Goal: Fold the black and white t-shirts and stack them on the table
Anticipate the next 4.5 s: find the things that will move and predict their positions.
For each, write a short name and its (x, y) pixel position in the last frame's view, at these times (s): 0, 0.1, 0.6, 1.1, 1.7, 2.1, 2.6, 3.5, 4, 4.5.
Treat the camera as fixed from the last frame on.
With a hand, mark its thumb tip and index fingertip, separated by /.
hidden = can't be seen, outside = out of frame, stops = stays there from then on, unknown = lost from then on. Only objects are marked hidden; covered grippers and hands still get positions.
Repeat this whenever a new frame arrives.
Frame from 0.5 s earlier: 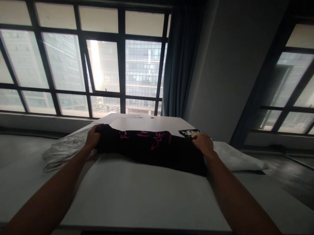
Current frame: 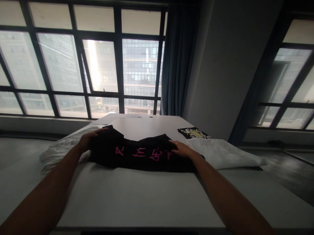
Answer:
black t-shirt with pink lettering: (143, 153) (143, 154) (142, 157) (138, 155) (142, 151) (143, 146) (138, 144) (139, 144) (141, 156) (142, 144)
left hand: (100, 133)/(107, 132) (100, 131)/(106, 128) (103, 132)/(106, 127) (114, 114)/(112, 112) (127, 140)/(122, 139) (128, 136)/(124, 131) (87, 150)/(96, 149) (95, 153)/(95, 154) (89, 162)/(91, 161) unknown
right hand: (173, 150)/(169, 142) (171, 153)/(167, 147) (175, 150)/(175, 145) (173, 131)/(175, 131) (161, 145)/(166, 141) (166, 140)/(168, 138) (190, 153)/(184, 153) (206, 145)/(201, 144) unknown

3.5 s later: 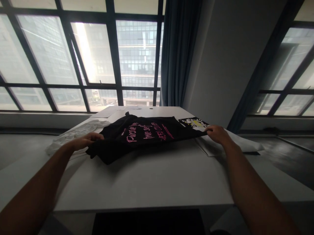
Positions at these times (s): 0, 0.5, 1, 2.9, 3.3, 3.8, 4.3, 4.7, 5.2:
black t-shirt with pink lettering: (142, 134) (145, 146) (144, 135) (143, 139) (143, 142) (145, 142) stops
left hand: (100, 145)/(100, 146) (96, 153)/(97, 152) unknown

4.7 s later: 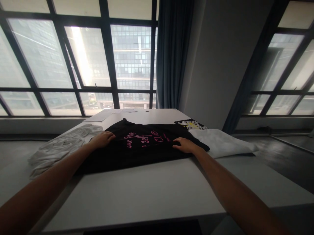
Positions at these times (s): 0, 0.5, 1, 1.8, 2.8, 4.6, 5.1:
black t-shirt with pink lettering: (140, 146) (141, 144) (140, 145) (142, 152) (142, 149) (137, 151) (139, 151)
left hand: (115, 139)/(115, 138) (116, 134)/(117, 131) (124, 143)/(123, 137) (124, 124)/(127, 122) (119, 147)/(120, 147) (100, 136)/(100, 133) (103, 137)/(97, 144)
right hand: (173, 146)/(173, 142) (173, 147)/(172, 141) (170, 146)/(173, 140) (155, 129)/(156, 127) (162, 129)/(159, 128) (177, 128)/(174, 126) (178, 135)/(185, 137)

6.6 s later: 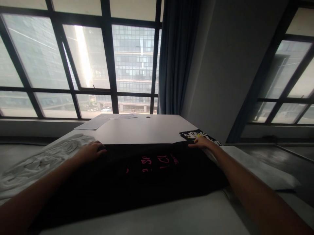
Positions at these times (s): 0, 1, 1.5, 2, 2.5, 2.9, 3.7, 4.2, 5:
black t-shirt with pink lettering: (140, 178) (139, 176) (137, 175) (139, 177) (136, 176) (140, 173) (148, 170) (157, 168) (160, 167)
left hand: (105, 150)/(104, 149) (86, 176)/(91, 176) (93, 175)/(89, 180) (91, 188)/(99, 172) (93, 182)/(97, 166) (113, 190)/(116, 172) (108, 184)/(112, 168) (108, 156)/(111, 148) (129, 164)/(127, 154)
right hand: (190, 147)/(194, 146) (197, 146)/(196, 146) (179, 149)/(179, 146) (188, 144)/(187, 144) (170, 147)/(170, 142) (168, 160)/(168, 152) (178, 163)/(179, 156) stops

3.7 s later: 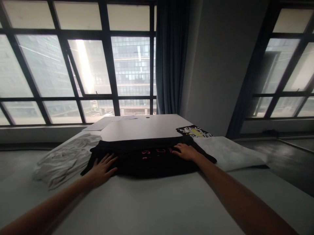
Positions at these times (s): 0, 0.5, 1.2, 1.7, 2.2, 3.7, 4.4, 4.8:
black t-shirt with pink lettering: (147, 157) (155, 156) (157, 156) (155, 146) (151, 148) (131, 182) (133, 180) (133, 175)
folded white t-shirt: (232, 153) (232, 153) (232, 153) (232, 153) (232, 153) (232, 153) (231, 155) (226, 156)
left hand: (116, 168)/(117, 157) (114, 147)/(116, 143) (131, 154)/(129, 147) (125, 137)/(129, 135) unknown
right hand: (172, 151)/(174, 147) (172, 151)/(173, 147) (173, 150)/(173, 146) (169, 150)/(172, 147) (182, 146)/(178, 143) (169, 184)/(165, 180) (191, 153)/(192, 146) (153, 149)/(153, 143)

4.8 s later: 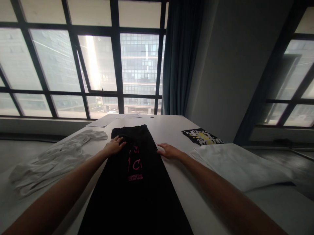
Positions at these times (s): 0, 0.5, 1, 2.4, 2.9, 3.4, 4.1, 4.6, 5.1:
black t-shirt with pink lettering: (135, 176) (139, 165) (144, 163) (143, 164) (146, 167) (146, 169) (143, 156) stops
left hand: (125, 144)/(122, 139) (136, 134)/(134, 132) (136, 134)/(132, 131) (113, 185)/(122, 177) (106, 193)/(119, 180) (111, 188)/(116, 184) (114, 150)/(113, 148) (116, 161)/(118, 151) (117, 171)/(118, 159)
right hand: (158, 151)/(158, 145) (150, 140)/(152, 137) (156, 137)/(157, 136) (174, 174)/(170, 171) (188, 177)/(173, 162) (182, 178)/(168, 180) (167, 152)/(168, 153) (168, 159)/(163, 147) (165, 164)/(166, 153)

